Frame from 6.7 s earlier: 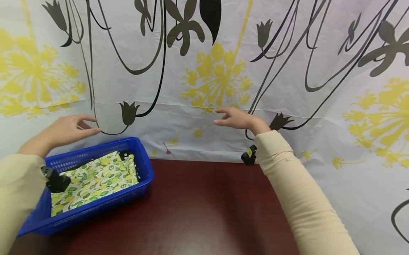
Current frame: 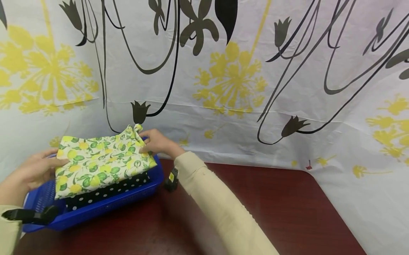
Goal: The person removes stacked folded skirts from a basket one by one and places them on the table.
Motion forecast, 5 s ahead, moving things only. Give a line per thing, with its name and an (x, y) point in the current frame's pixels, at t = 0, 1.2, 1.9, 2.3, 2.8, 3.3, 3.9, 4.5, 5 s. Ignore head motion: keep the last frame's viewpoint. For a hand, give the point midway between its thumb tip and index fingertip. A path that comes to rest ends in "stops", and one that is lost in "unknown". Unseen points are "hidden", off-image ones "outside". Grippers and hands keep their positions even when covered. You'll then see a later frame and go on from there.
lemon print folded skirt: (104, 162) (147, 141) (178, 142) (188, 145) (196, 151) (203, 160) (207, 172) (209, 180) (209, 184)
right hand: (142, 143) (184, 128) (212, 131) (221, 136) (229, 143) (234, 152) (235, 166) (236, 175) (236, 180)

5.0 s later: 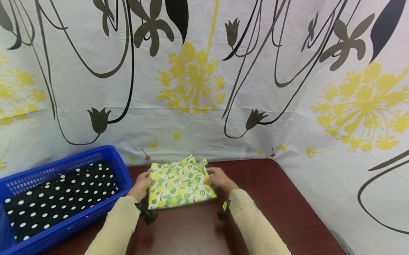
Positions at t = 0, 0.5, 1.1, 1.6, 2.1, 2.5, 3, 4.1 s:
left hand: (155, 177) (155, 181) (154, 183) (153, 188) (151, 194) (149, 199) (145, 202) (91, 181)
right hand: (207, 176) (208, 180) (210, 182) (212, 183) (213, 185) (216, 185) (202, 181) (160, 170)

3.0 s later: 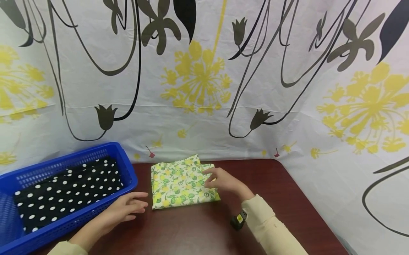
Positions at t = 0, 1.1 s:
left hand: (149, 199) (97, 177)
right hand: (206, 179) (165, 168)

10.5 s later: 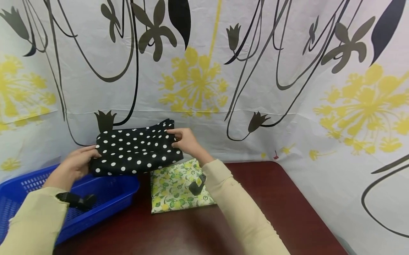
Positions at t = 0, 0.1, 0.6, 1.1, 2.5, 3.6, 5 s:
black polka dot folded skirt: (135, 149) (140, 150) (163, 149) (185, 148) (236, 158) (256, 172) (258, 181)
right hand: (173, 139) (176, 138) (196, 139) (217, 141) (265, 155) (288, 172) (289, 185)

